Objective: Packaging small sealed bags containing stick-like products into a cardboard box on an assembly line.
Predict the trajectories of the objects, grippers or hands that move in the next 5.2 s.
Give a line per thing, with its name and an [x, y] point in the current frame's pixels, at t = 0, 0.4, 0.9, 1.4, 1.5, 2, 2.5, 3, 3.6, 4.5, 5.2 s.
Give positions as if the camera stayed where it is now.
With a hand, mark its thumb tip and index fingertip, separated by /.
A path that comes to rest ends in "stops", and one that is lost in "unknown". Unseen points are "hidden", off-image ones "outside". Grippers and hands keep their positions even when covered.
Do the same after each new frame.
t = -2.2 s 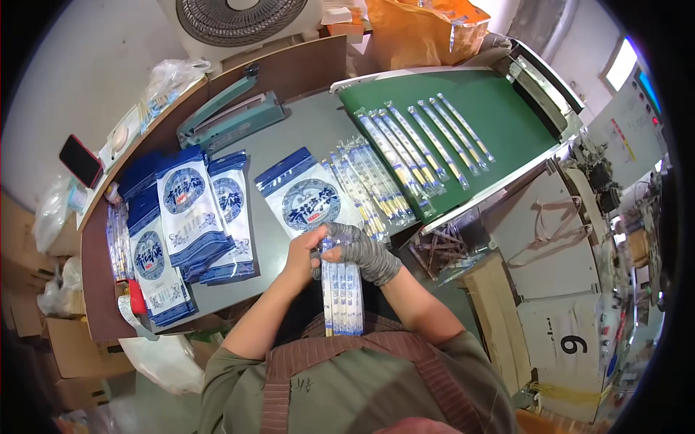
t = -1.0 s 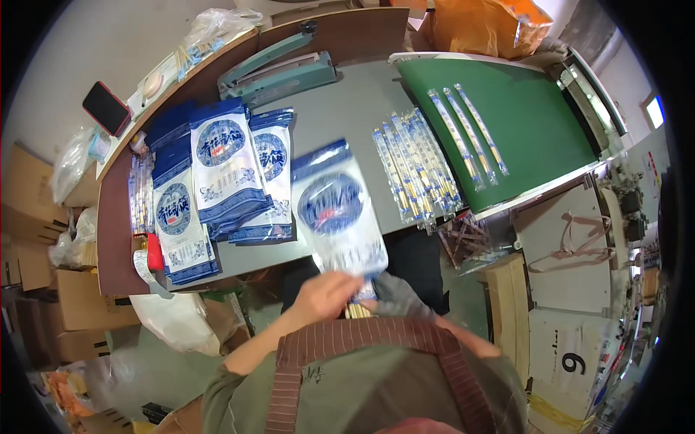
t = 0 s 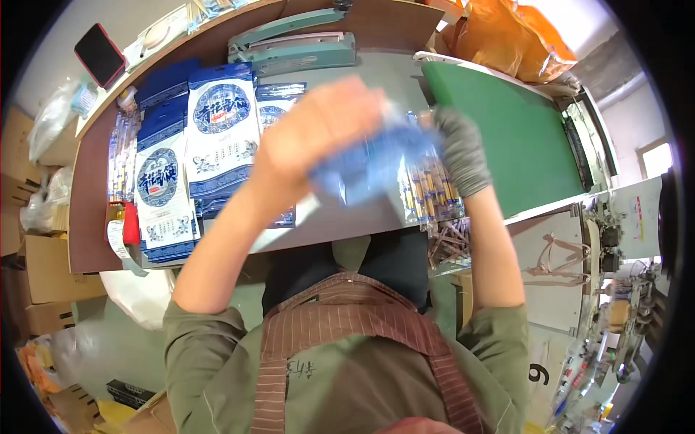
blue and white printed pouch: [369, 161] [318, 162] [309, 161] stops
bundle of wrapped chopsticks: [429, 179] [417, 167] [414, 154] [414, 154] [425, 149] [405, 157] [415, 166] [396, 160] [416, 172] [299, 283] [336, 285]
wrapped chopstick pair: hidden [442, 150] [558, 237] hidden hidden hidden hidden hidden hidden hidden hidden
few wrapped chopstick pairs: hidden hidden hidden [105, 151] [111, 149] [114, 157] [366, 148] hidden hidden hidden hidden
blue and white printed pouch: [163, 190] [163, 190] [163, 190] [163, 190] [163, 190] [163, 190] [163, 190] [163, 190] [163, 190] [164, 211] [186, 167]
left hand: [343, 152]/[368, 126] [339, 257]/[359, 223] [162, 141]/[157, 130] [120, 166]/[118, 168] [113, 165]/[110, 163] [106, 186]/[100, 178] [364, 153]/[356, 143] [439, 129]/[409, 118] [411, 216]/[417, 170] [176, 277]/[177, 254] [181, 164]/[183, 175]
right hand: [416, 125]/[421, 121] [427, 163]/[440, 163] [547, 243]/[547, 240] [429, 208]/[439, 183] [391, 184]/[413, 151] [401, 146]/[429, 135] [430, 153]/[446, 157] [346, 129]/[346, 113] [412, 154]/[433, 105] [339, 208]/[334, 207] [358, 220]/[350, 222]

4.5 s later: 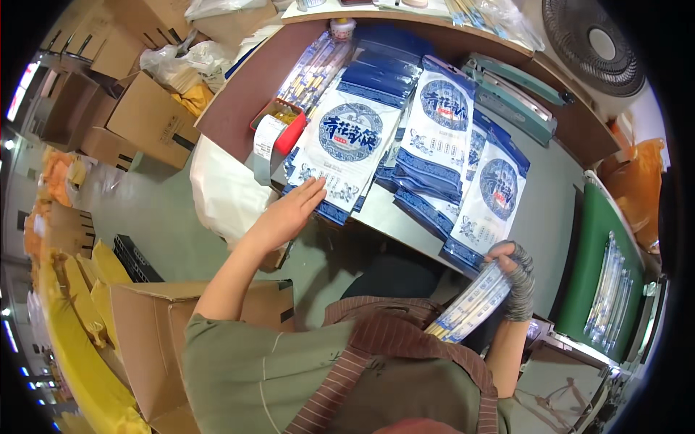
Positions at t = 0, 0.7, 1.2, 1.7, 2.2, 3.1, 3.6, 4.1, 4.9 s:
bundle of wrapped chopsticks: [475, 301] [507, 319] [526, 325] [486, 320] [484, 331] hidden hidden hidden hidden
blue and white printed pouch: [344, 146] [411, 132] [520, 207] [518, 235] [497, 256] [589, 217] [582, 125] [483, 182] [489, 182]
bundle of wrapped chopsticks: [608, 293] [608, 293] [608, 293] [608, 293] [608, 293] [608, 293] [608, 293] [551, 251] [529, 249]
left hand: [302, 207]/[322, 190] [417, 129]/[404, 136] [492, 258]/[495, 256] [485, 299]/[503, 302] [439, 302]/[455, 290] [630, 149]/[634, 141] unknown
right hand: [504, 259]/[495, 254] [510, 277]/[498, 274] [515, 273]/[508, 269] [470, 292]/[467, 283] [465, 315]/[499, 287] [632, 213]/[628, 218] [620, 95]/[620, 99] [546, 255]/[570, 243] [556, 247]/[560, 253]

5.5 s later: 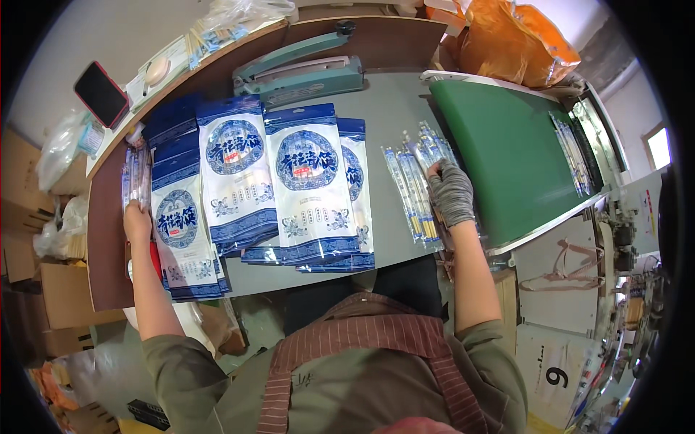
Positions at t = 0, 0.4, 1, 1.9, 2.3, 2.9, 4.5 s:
bundle of wrapped chopsticks: [421, 187] [449, 186] [415, 181] [402, 182] [475, 110] [409, 261] [390, 275]
wrapped chopstick pair: [439, 157] [579, 218] hidden hidden hidden hidden hidden
few wrapped chopstick pairs: [136, 179] [139, 185] [339, 131] hidden hidden hidden hidden
blue and white printed pouch: [182, 228] [182, 228] [182, 228] [182, 228] [182, 228] [182, 228] [403, 169]
left hand: [141, 207]/[137, 208] [134, 211]/[138, 217] [301, 190]/[307, 194] [410, 144]/[393, 152] [481, 201]/[416, 90] [377, 305]/[373, 275] [383, 239]/[404, 223]
right hand: [429, 172]/[435, 172] [558, 227]/[561, 221] [453, 212]/[464, 189] [412, 170]/[416, 161] [489, 137]/[457, 102] [385, 236]/[374, 234] [424, 246]/[413, 247]

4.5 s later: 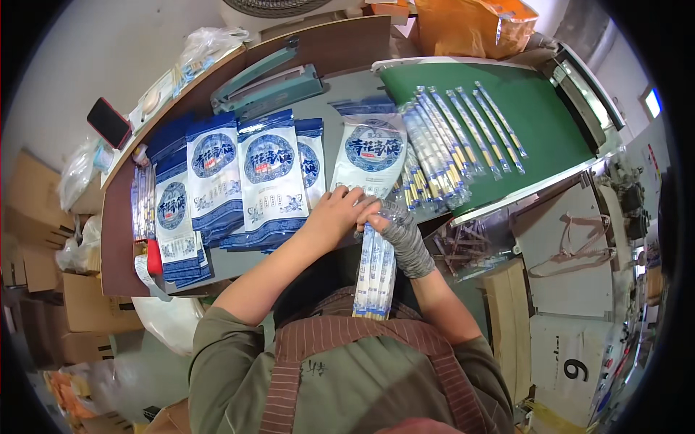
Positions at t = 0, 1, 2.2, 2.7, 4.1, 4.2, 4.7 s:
bundle of wrapped chopsticks: [376, 266] [369, 296] [333, 160] hidden hidden hidden hidden
blue and white printed pouch: [368, 157] [361, 216] [355, 145] [345, 116] [252, 177] stops
bundle of wrapped chopsticks: [440, 146] [440, 146] [440, 146] [440, 146] [403, 147] [396, 140] [390, 167]
left hand: [349, 223]/[366, 205] [358, 293]/[368, 278] [296, 93]/[308, 86] [288, 59]/[296, 48] [308, 245]/[298, 190] [387, 167]/[363, 142] [386, 120]/[364, 131]
right hand: [370, 218]/[362, 222] [372, 301]/[373, 286] [394, 85]/[383, 83] [371, 52]/[351, 49] [401, 196]/[419, 165] [402, 182]/[429, 157] [383, 140]/[387, 140]

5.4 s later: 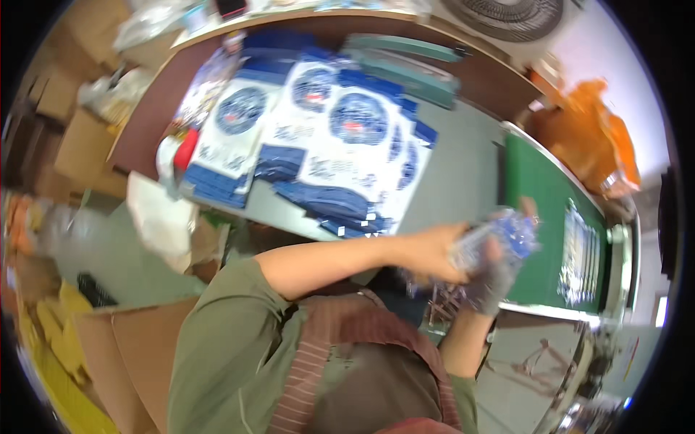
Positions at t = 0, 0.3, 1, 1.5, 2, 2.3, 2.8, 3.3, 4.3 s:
bundle of wrapped chopsticks: [494, 241] [395, 289] [373, 285] [380, 291] [417, 299] [411, 291] [416, 294] [401, 302] [502, 174]
blue and white printed pouch: [233, 128] [233, 128] [237, 127] [243, 107] [457, 202] [444, 189] [448, 191] [448, 216] [492, 162]
left hand: [464, 285]/[475, 254] [349, 279]/[359, 257] [214, 183]/[225, 168] [228, 116]/[228, 112] [420, 244]/[427, 242] [413, 233]/[422, 224] [419, 238]/[429, 231] [422, 268]/[431, 259] [553, 103]/[547, 78]
right hand: [487, 237]/[524, 196] [422, 237]/[413, 232] [406, 235]/[403, 230] [416, 245]/[410, 238] [438, 252]/[431, 249] [426, 241]/[422, 241] [434, 243]/[428, 242] [418, 267]/[419, 255] [537, 146]/[539, 156]

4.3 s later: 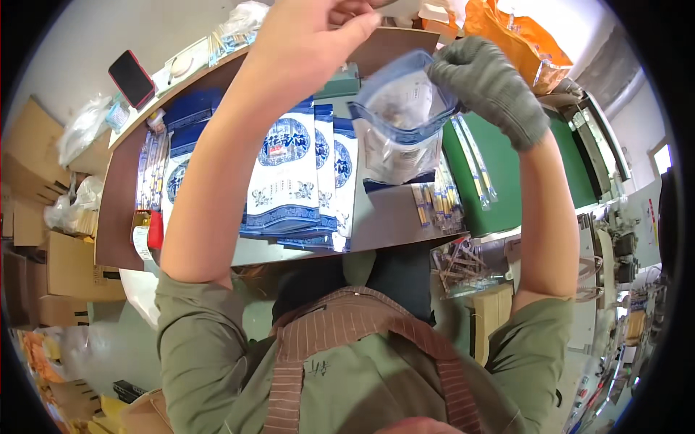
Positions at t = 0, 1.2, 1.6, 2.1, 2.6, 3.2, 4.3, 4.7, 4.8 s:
blue and white printed pouch: [402, 119] [275, 150] hidden hidden hidden hidden hidden hidden hidden
stack of blue and white pouches: hidden [276, 161] [338, 195] [329, 225] [148, 429] [261, 429] hidden hidden hidden
bundle of wrapped chopsticks: [440, 195] [440, 195] [440, 195] [440, 195] hidden hidden [438, 185] [402, 178] [399, 184]
left hand: [393, 37]/[385, 20] [265, 205]/[272, 191] [295, 205]/[313, 202] [330, 251]/[322, 233] outside/[147, 426] outside/[269, 432] [314, 245]/[300, 206] [409, 172]/[379, 139] [405, 154]/[377, 142]
right hand: [425, 82]/[435, 89] [284, 156]/[285, 165] [369, 199]/[351, 192] [349, 242]/[349, 210] [130, 371]/[119, 335] [203, 274]/[198, 252] [445, 225]/[463, 205] [414, 199]/[432, 180] [416, 171]/[431, 161]

